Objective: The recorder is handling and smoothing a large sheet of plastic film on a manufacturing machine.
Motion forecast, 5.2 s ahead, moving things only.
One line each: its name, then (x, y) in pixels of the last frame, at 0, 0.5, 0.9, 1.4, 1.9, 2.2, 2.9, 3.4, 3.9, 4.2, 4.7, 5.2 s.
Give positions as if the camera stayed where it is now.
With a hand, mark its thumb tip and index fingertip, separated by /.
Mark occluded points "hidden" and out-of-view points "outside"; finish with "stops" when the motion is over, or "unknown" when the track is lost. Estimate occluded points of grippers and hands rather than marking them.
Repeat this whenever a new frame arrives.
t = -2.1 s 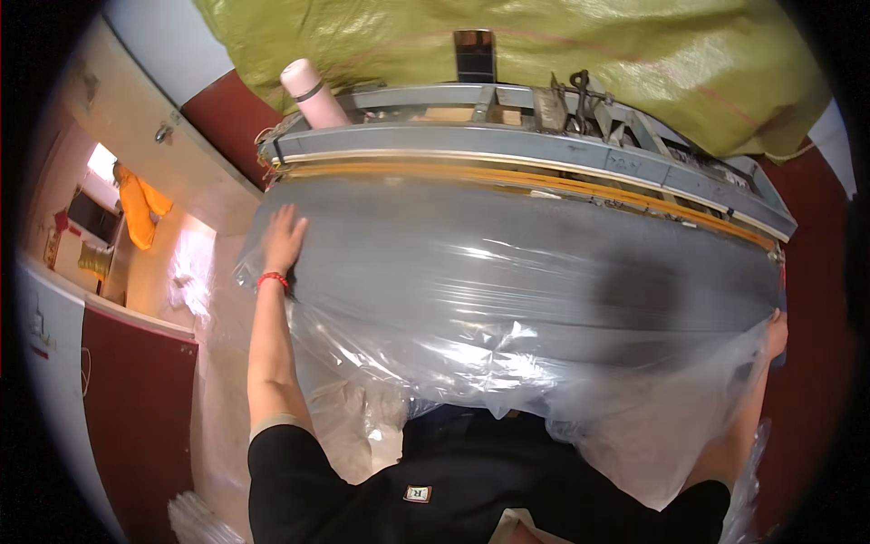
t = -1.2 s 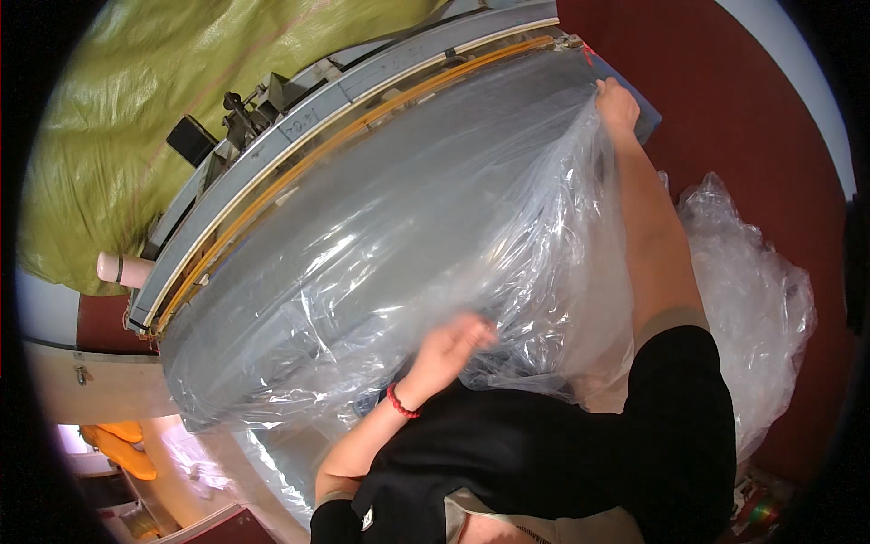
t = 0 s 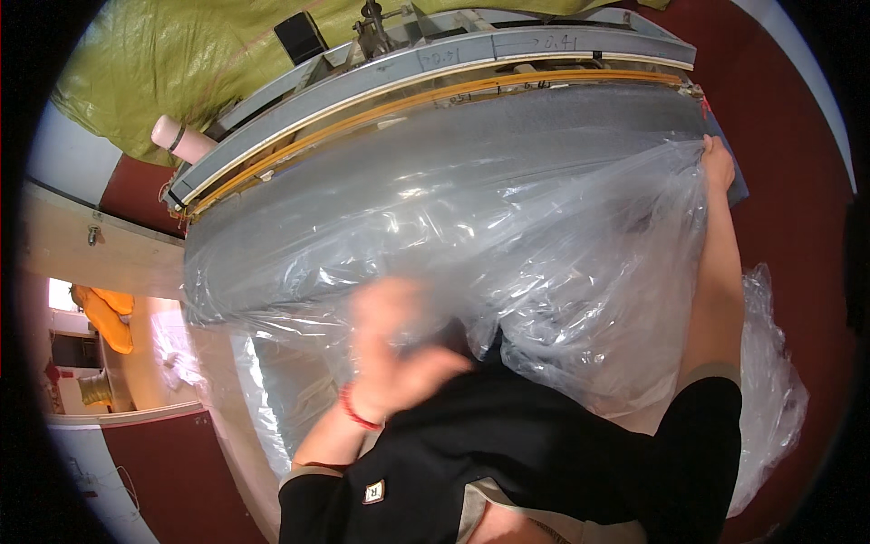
clear plastic film sheet: (503, 265) (472, 265) (467, 262) (391, 262) (416, 256) (424, 262) (462, 255) (464, 205) (448, 204) (412, 212) (406, 246) (456, 253)
left hand: (443, 325)/(418, 293) (291, 309)/(293, 287) (345, 336)/(345, 326) (148, 267)/(151, 262) (285, 298)/(264, 268) (277, 260)/(271, 249) (250, 216)/(248, 216) (226, 193)/(230, 199) (219, 197)/(218, 199) (220, 202)/(219, 202) (231, 273)/(219, 265) (278, 248)/(262, 230)
right hand: (708, 134)/(712, 141) (707, 134)/(711, 140) (710, 132)/(713, 139) (710, 135)/(712, 142) (712, 137)/(713, 142) (721, 142)/(720, 141) (750, 153)/(751, 154) (660, 79)/(658, 88) (684, 87)/(685, 87) (627, 34)/(630, 30) (485, 124)/(495, 125) (693, 148)/(700, 156)

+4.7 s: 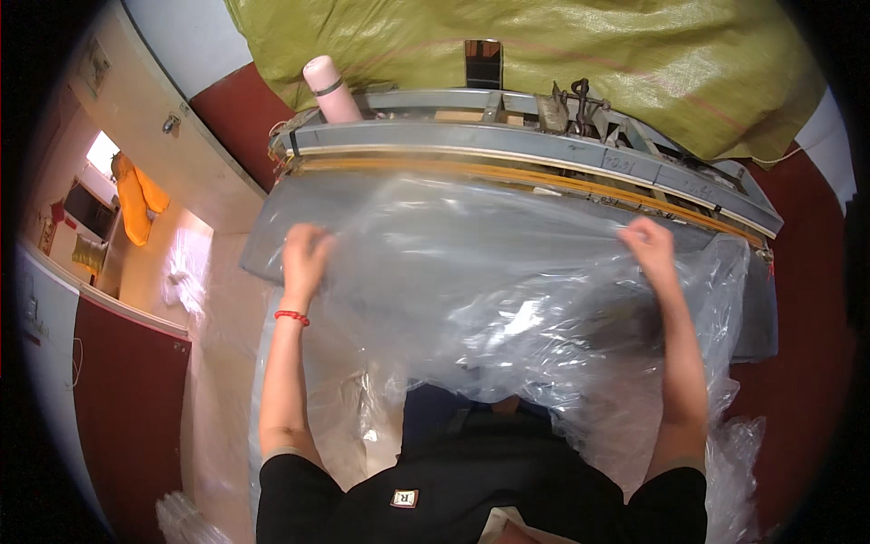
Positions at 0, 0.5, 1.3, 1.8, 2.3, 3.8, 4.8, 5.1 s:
clear plastic film sheet: (523, 306) (552, 327) (556, 337) (566, 336) (569, 351) (539, 297) (672, 373) (690, 489)
left hand: (327, 244)/(318, 229) (396, 248)/(386, 223) (393, 220)/(387, 206) (434, 220)/(432, 204) (467, 213)/(463, 205) (356, 164)/(352, 164) (585, 427)/(604, 427) (486, 352)/(494, 343)
right hand: (623, 232)/(628, 236) (751, 307)/(753, 315) (753, 307)/(755, 314) (761, 354)/(760, 361) (748, 411)/(744, 417) (755, 247)/(755, 245) outside unknown

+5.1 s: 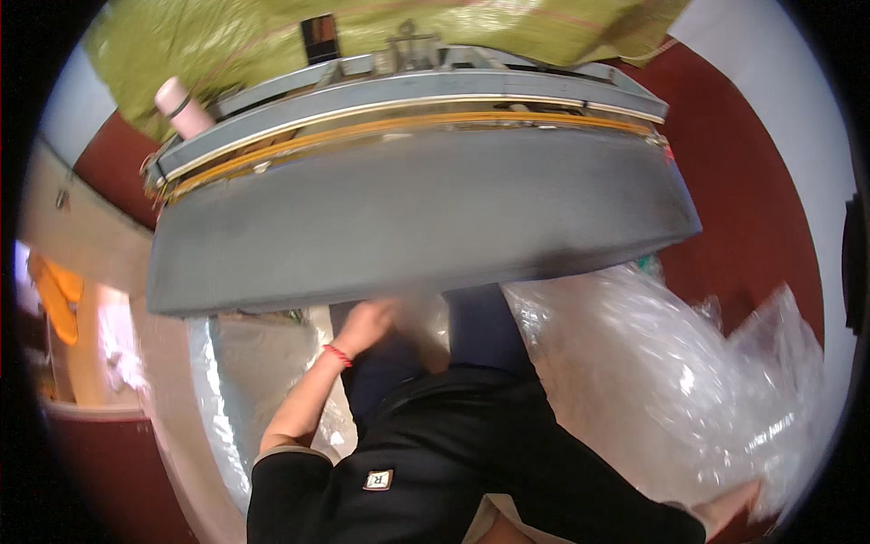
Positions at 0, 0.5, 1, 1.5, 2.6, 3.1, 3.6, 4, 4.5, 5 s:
clear plastic film sheet: (666, 381) (606, 331) (606, 331) hidden hidden hidden hidden hidden hidden hidden
clear plastic film sheet: hidden (223, 429) (222, 415) (170, 428) (348, 345) (321, 257) (378, 269) (478, 230) (449, 242) (298, 290)
left hand: (394, 314)/(399, 302) (225, 344)/(216, 336) (202, 403)/(203, 404) (206, 359)/(199, 346) (177, 296)/(179, 289) (160, 187)/(135, 167) (220, 213)/(203, 208) (216, 229)/(200, 219) (171, 246)/(161, 237) (154, 274)/(145, 266)
right hand: (735, 450)/(740, 452) (744, 282)/(750, 280) (642, 179)/(647, 173) (374, 280)/(346, 239) unknown

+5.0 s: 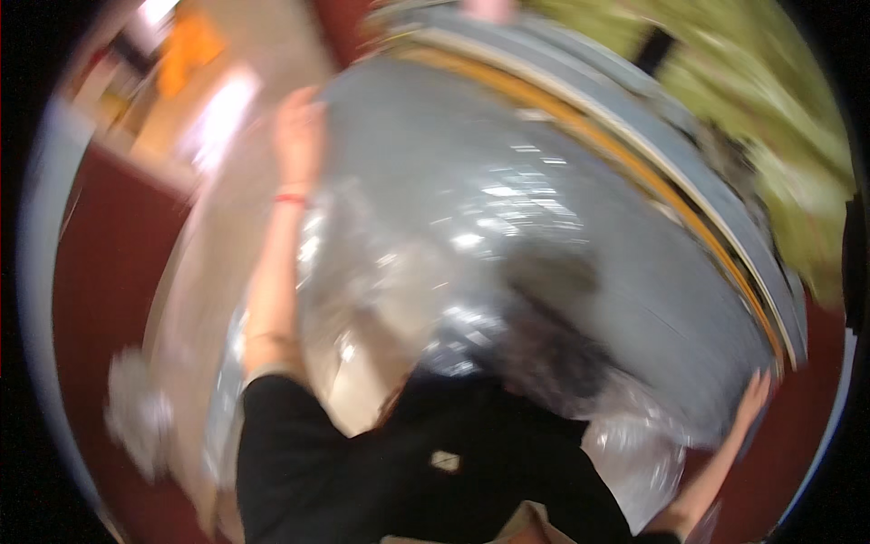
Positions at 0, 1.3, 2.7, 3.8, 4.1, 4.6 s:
clear plastic film sheet: (469, 265) (229, 363) (686, 363) (659, 353) (654, 352) (598, 339)
left hand: (309, 119)/(302, 102) (363, 270)/(351, 257) (660, 34)/(655, 22) (574, 220)/(571, 227) (559, 224)/(555, 231) (449, 349)/(465, 320)
right hand: (756, 370)/(766, 366) (589, 280)/(590, 230) (721, 434)/(719, 438) (753, 358)/(754, 366) (753, 353)/(758, 360) (759, 355)/(758, 356)

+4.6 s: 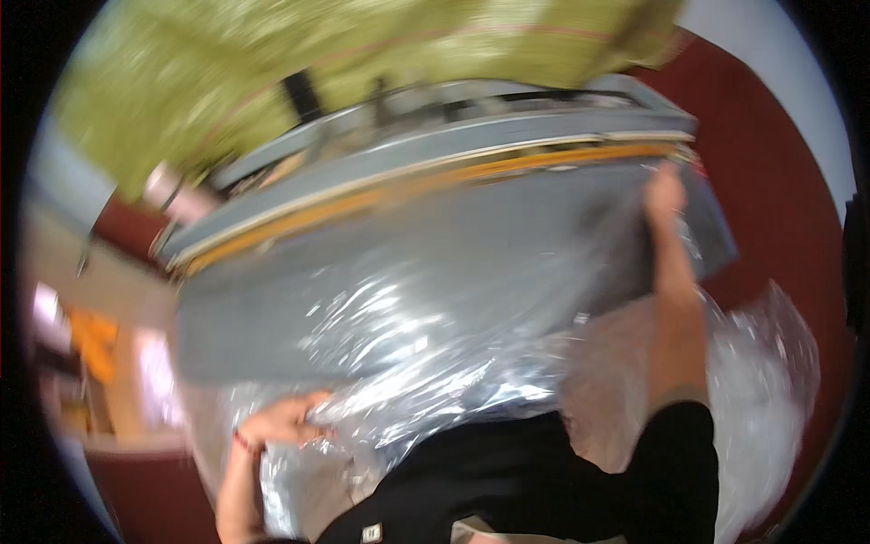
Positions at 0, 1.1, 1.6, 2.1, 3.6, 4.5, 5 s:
clear plastic film sheet: (442, 340) (392, 349) (397, 369) (438, 297) (395, 341) (411, 398) (408, 387)
left hand: (331, 434)/(335, 406) (245, 334)/(236, 320) (246, 310)/(240, 310) (151, 243)/(164, 244) (214, 305)/(215, 302) (256, 405)/(258, 398) (168, 291)/(153, 284)
right hand: (661, 174)/(663, 175) (704, 187)/(706, 187) (769, 234)/(766, 227) (739, 184)/(738, 186) (750, 182)/(760, 176) (723, 205)/(720, 201) (755, 230)/(754, 234)

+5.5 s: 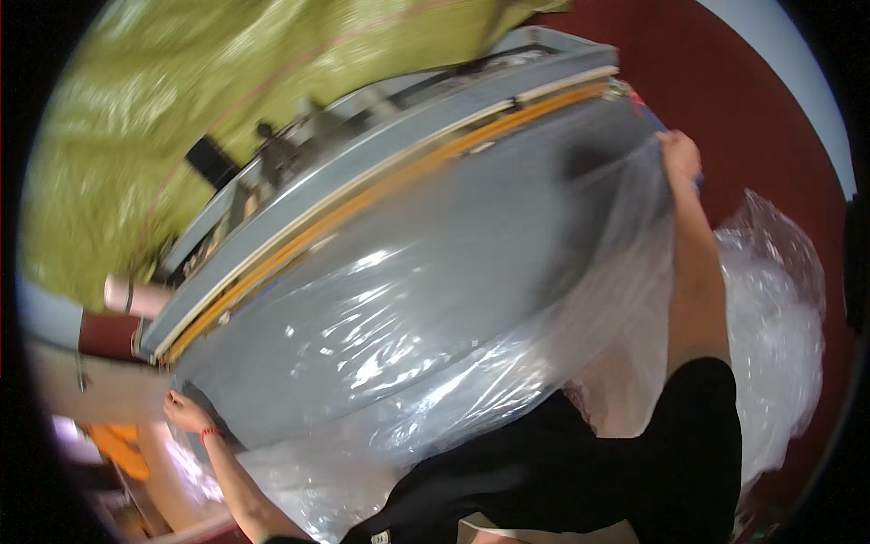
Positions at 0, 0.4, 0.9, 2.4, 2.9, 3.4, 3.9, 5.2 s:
clear plastic film sheet: (435, 347) (518, 315) (573, 283) (399, 365) (409, 358) (414, 314) (411, 315) (369, 416)
left hand: (180, 385)/(173, 387) (575, 253)/(567, 246) (515, 366)/(527, 369) (260, 370)/(243, 351) (240, 346)/(235, 349) (185, 344)/(192, 350) (185, 343)/(187, 344) (265, 477)/(264, 478)
right hand: (663, 136)/(670, 138) (660, 139)/(668, 142) (650, 131)/(656, 135) (673, 130)/(679, 131) (721, 136)/(715, 135) (604, 91)/(605, 95) (615, 89)/(615, 91) (360, 275)/(367, 274)

